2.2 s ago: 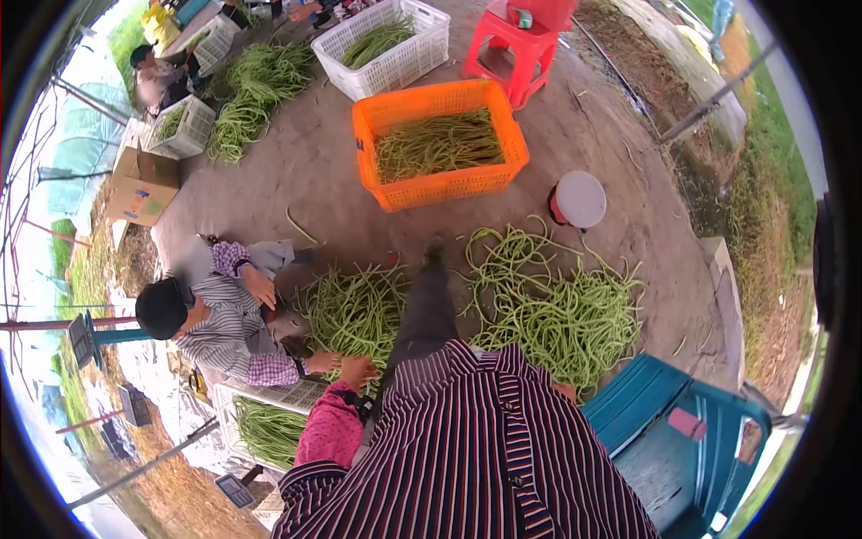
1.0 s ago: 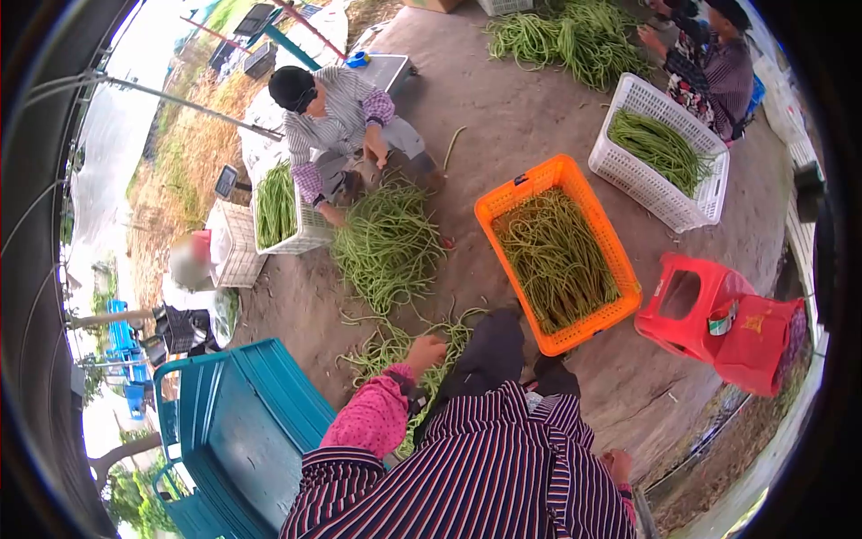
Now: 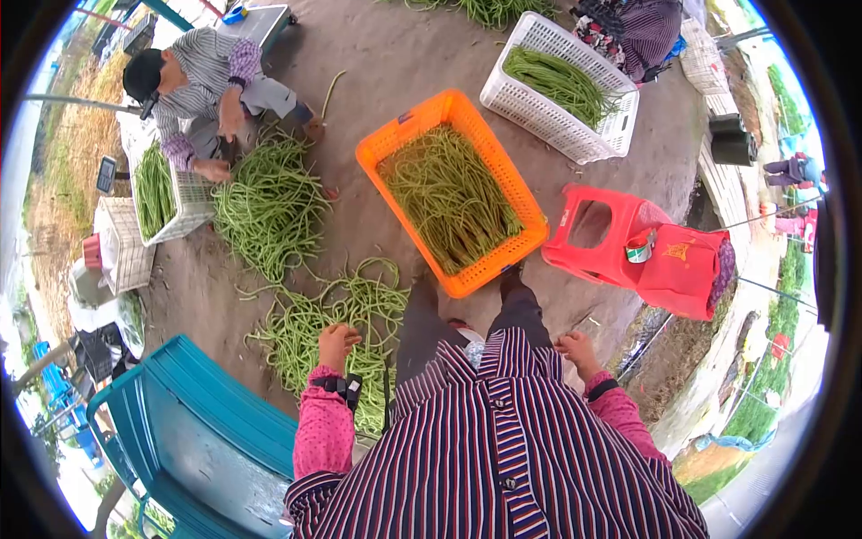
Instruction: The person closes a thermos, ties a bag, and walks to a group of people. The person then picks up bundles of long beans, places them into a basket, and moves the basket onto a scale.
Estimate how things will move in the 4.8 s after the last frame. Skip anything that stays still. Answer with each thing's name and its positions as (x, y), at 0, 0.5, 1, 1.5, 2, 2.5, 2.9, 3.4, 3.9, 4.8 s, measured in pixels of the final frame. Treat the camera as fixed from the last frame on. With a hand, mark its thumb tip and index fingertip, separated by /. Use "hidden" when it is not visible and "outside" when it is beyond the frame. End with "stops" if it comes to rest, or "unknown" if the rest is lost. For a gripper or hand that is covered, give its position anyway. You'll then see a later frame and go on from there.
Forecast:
bunch of tied long bean bundles: (444, 209) (444, 209) (444, 209) (444, 209) (444, 209) (444, 209) (444, 209) (462, 218) stops
left hand: (346, 327)/(348, 325) (430, 356)/(428, 354) (356, 329)/(358, 327) (386, 305)/(386, 306) (455, 257)/(457, 261) (457, 252)/(454, 256) (448, 252)/(440, 260) (454, 257)/(439, 261) (454, 253)/(446, 258) (449, 243)/(454, 245)
right hand: (560, 338)/(557, 340) (604, 297)/(601, 300) (550, 283)/(550, 285) (532, 241)/(530, 244) (527, 228)/(527, 231) (504, 232)/(507, 232) (490, 226)/(497, 221) (486, 229)/(499, 223) (483, 230)/(492, 232) (474, 227)/(478, 236)

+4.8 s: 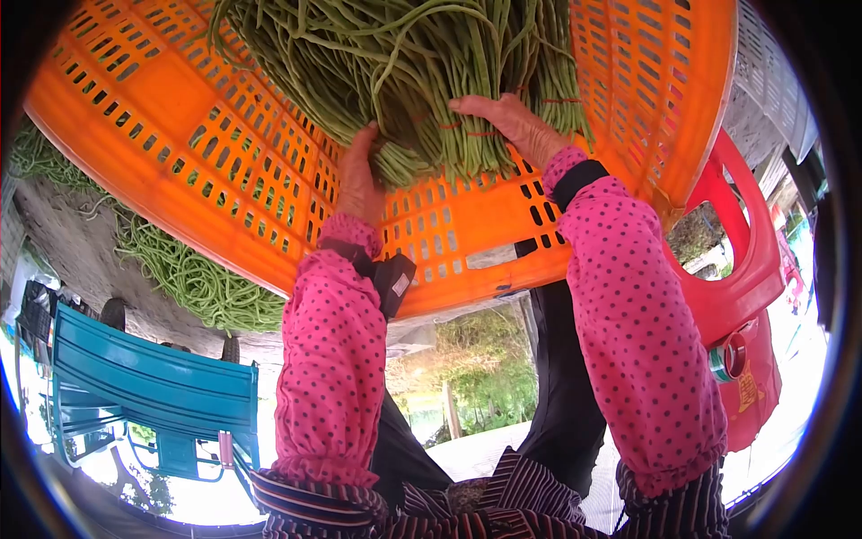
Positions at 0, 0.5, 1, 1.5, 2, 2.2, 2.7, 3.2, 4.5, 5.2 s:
bunch of tied long bean bundles: (418, 74) (420, 87) (405, 72) (323, 156) outside outside hidden outside hidden hidden
left hand: (371, 126)/(385, 122) (365, 132)/(389, 128) (358, 144)/(388, 131) (361, 226)/(385, 204) outside/(534, 515) outside/(550, 525) outside outside outside unknown
right hand: (458, 104)/(460, 109) (462, 96)/(442, 107) (481, 82)/(450, 105) (567, 220)/(482, 195) outside/(598, 522) outside outside outside unknown

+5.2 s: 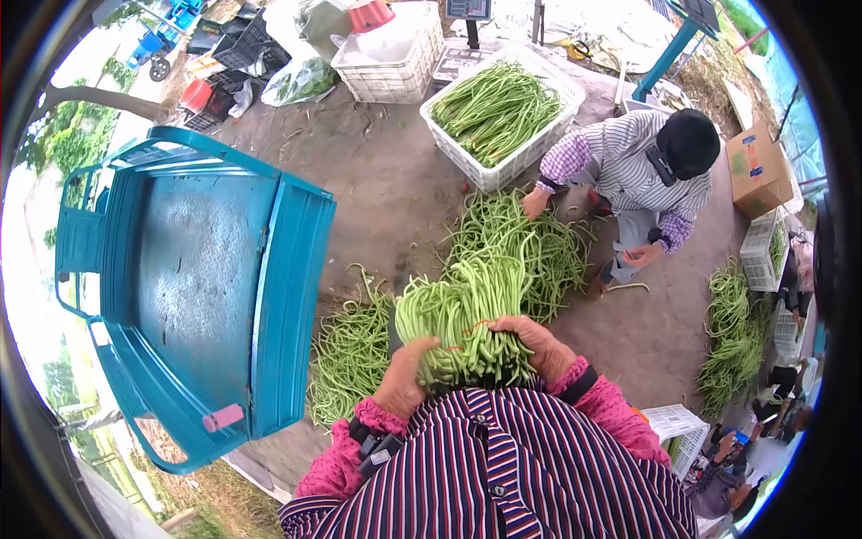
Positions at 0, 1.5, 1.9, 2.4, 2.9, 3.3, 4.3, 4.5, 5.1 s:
bunch of tied long bean bundles: (465, 314) outside (518, 85) (506, 121) stops
left hand: (433, 342)/(443, 339) outside (496, 64)/(500, 66) (481, 122)/(486, 126) (476, 135)/(480, 137) (475, 136)/(475, 135) (464, 140)/(466, 136) (458, 143)/(464, 138) (456, 141)/(464, 138)
right hand: (491, 326)/(476, 329) outside (517, 80)/(514, 80) (508, 132)/(508, 133) (499, 141)/(501, 144) (494, 148)/(500, 155) (491, 98)/(494, 101) (489, 96)/(493, 98) (529, 100)/(529, 102)

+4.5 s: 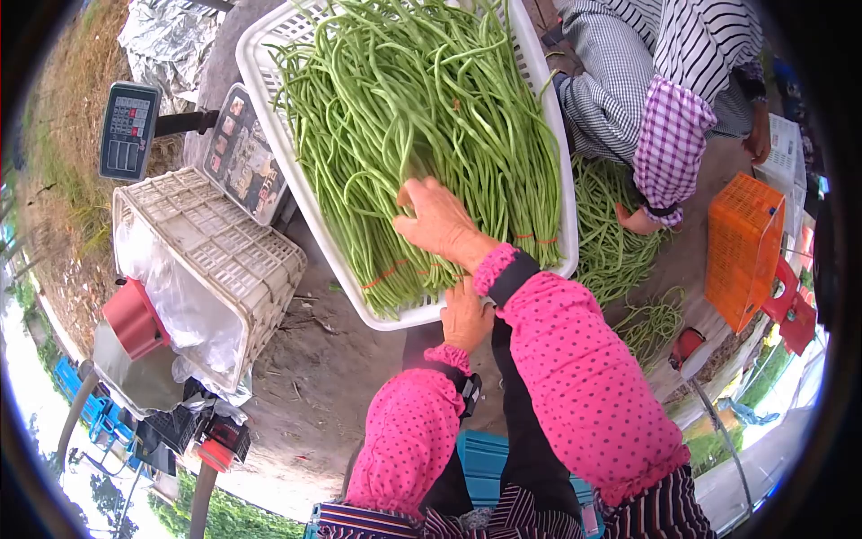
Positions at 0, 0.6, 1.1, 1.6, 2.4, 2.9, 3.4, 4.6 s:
left hand: (487, 307)/(476, 286) (481, 310)/(475, 286) (481, 310)/(476, 286) (462, 358)/(458, 325) (385, 491)/(379, 474) (474, 509)/(470, 495) (587, 471)/(581, 461) (777, 338)/(776, 337)
right hand: (411, 205)/(415, 192) (458, 98)/(462, 98) (465, 115)/(469, 118) (519, 363)/(524, 361) (524, 511)/(519, 508) (542, 523)/(536, 520) (541, 520)/(537, 518) (709, 446)/(705, 446)

